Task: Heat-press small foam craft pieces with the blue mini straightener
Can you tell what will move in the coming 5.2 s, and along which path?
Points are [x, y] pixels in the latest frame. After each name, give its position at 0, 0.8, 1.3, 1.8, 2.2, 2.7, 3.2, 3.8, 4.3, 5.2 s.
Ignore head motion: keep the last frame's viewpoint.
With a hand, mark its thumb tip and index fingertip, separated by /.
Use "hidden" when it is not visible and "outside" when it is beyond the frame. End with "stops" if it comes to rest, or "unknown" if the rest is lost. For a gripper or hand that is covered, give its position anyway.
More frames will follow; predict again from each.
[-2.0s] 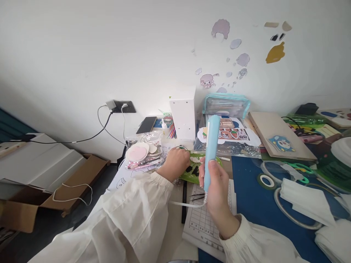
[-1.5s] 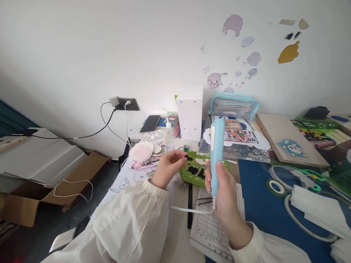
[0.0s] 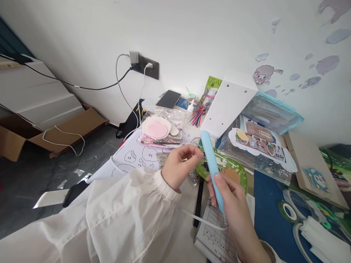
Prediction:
light blue mini hair straightener: [213, 169] [221, 167] [243, 159] [230, 163] [232, 162] [216, 169] [210, 172] [212, 172] [221, 169] [258, 166]
small black foam piece: [203, 156] [204, 154] [207, 167] [207, 165] [204, 161] [204, 159] [198, 154] [199, 152] [199, 152] [207, 166]
left hand: [205, 154]/[202, 158] [204, 153]/[201, 158] [210, 166]/[205, 167] [209, 162]/[204, 165] [205, 158]/[203, 160] [204, 154]/[196, 145] [198, 155]/[189, 144] [202, 155]/[198, 160] [202, 154]/[195, 159] [204, 164]/[201, 168]
right hand: [215, 174]/[207, 182] [223, 170]/[213, 179] [242, 175]/[224, 165] [232, 173]/[215, 170] [239, 168]/[216, 170] [220, 170]/[207, 177] [213, 174]/[204, 185] [214, 173]/[205, 184] [224, 170]/[213, 181] [262, 177]/[236, 176]

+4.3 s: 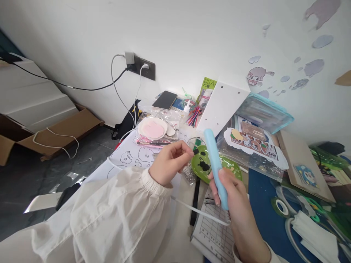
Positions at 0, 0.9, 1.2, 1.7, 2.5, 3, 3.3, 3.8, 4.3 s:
light blue mini hair straightener: [216, 168] [251, 164] [255, 165] [257, 165] [253, 165] [214, 168] [207, 171] [208, 172] [211, 170]
small black foam piece: [195, 152] [203, 165] hidden hidden hidden hidden hidden hidden hidden
left hand: [197, 154]/[191, 158] [200, 163]/[197, 168] [199, 154]/[198, 156] [201, 153]/[200, 156] [203, 149]/[207, 151] [202, 152]/[193, 148] [194, 153]/[177, 148] [194, 155]/[194, 158] [196, 152]/[192, 158]
right hand: [219, 169]/[209, 180] [255, 175]/[230, 174] [259, 175]/[233, 173] [261, 175]/[234, 173] [258, 172]/[232, 171] [221, 167]/[206, 177] [209, 170]/[203, 181] [209, 172]/[203, 183] [217, 168]/[203, 180]

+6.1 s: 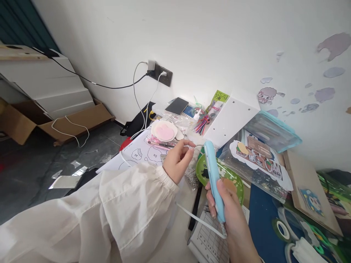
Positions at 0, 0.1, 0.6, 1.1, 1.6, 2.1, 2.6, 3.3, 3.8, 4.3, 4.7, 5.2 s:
light blue mini hair straightener: [214, 179] [213, 180] [204, 178] [202, 181] [205, 180] [213, 182] [213, 181] [228, 195] [232, 213] [231, 200] [229, 189] [232, 183]
left hand: [194, 148]/[195, 148] [194, 146]/[196, 149] [197, 161]/[202, 151] [190, 166]/[193, 155] [196, 148]/[200, 146] [193, 142]/[192, 141] [195, 148]/[197, 151] [221, 186]/[231, 199] [234, 199]/[230, 213] [234, 189]/[236, 207] [230, 213]/[221, 210] [237, 211]/[215, 212]
right hand: [218, 177]/[205, 189] [215, 178]/[205, 189] [203, 195]/[207, 189] [201, 198]/[211, 187] [208, 187]/[199, 198] [219, 179]/[202, 191] [220, 180]/[204, 194] [243, 197]/[208, 208] [238, 216]/[213, 223] [220, 226]/[203, 211] [216, 199]/[211, 201] [207, 203]/[205, 199]

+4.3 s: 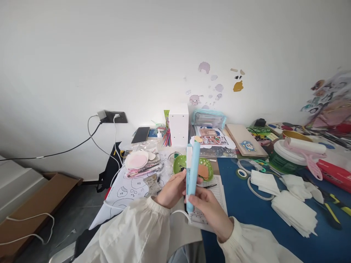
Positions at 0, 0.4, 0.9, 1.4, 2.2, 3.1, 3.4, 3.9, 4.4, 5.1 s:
light blue mini hair straightener: [192, 175] [191, 171] [193, 166] [181, 164] [174, 164] [180, 167] stops
black tweezers: [210, 186] [210, 186] [210, 186] [204, 188] [209, 161] [202, 166] [202, 166] [205, 167] stops
left hand: [189, 169]/[198, 178] [193, 183]/[193, 186] [198, 180]/[190, 190] [176, 167]/[178, 178] [171, 165]/[172, 177] [176, 168]/[176, 180] [176, 169]/[176, 181] stops
right hand: [188, 193]/[183, 194] [186, 182]/[188, 186] [186, 189]/[185, 188] [213, 194]/[204, 187] [213, 163]/[211, 161] [210, 171]/[207, 168] [209, 171]/[206, 170] stops

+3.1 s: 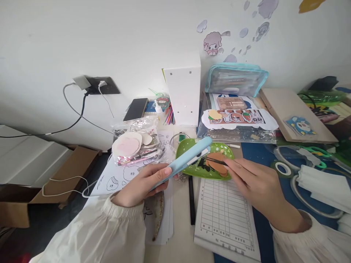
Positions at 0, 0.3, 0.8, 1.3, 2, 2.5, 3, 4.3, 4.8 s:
light blue mini hair straightener: [182, 162] [183, 162] [184, 163] [184, 162] [186, 163] [185, 164] [200, 173] [177, 149] [177, 158]
black tweezers: [219, 162] [219, 164] [224, 166] [225, 166] [224, 167] [242, 150] [253, 153] hidden [221, 148]
left hand: [174, 167]/[176, 180] [175, 168]/[176, 181] [175, 169]/[173, 182] [176, 168]/[173, 182] [177, 170]/[174, 183] [177, 171]/[174, 184] [193, 188]/[187, 188] [171, 162]/[172, 171] [169, 160]/[175, 175]
right hand: [231, 168]/[226, 164] [229, 169]/[224, 166] [228, 168]/[222, 165] [229, 169]/[223, 165] [230, 169]/[222, 167] [239, 158]/[234, 156] [229, 165]/[228, 162] unknown

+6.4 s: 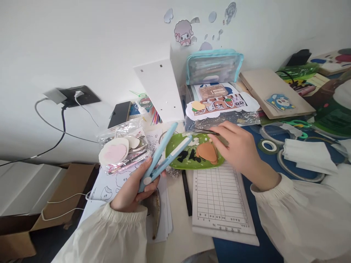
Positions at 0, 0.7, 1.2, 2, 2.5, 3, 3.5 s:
light blue mini hair straightener: [163, 156] [156, 150] [180, 156] [179, 158] [170, 152] [167, 149] [158, 146]
black tweezers: [207, 131] [210, 176] [211, 182] stops
left hand: [153, 156]/[164, 175] [157, 168]/[155, 167] [173, 176]/[162, 168] [169, 174]/[162, 167] [167, 170]/[155, 162] [163, 166]/[151, 159] [157, 163]/[147, 159]
right hand: [213, 136]/[208, 133] [218, 177]/[212, 175] [193, 229]/[188, 198] [152, 211]/[162, 186] unknown

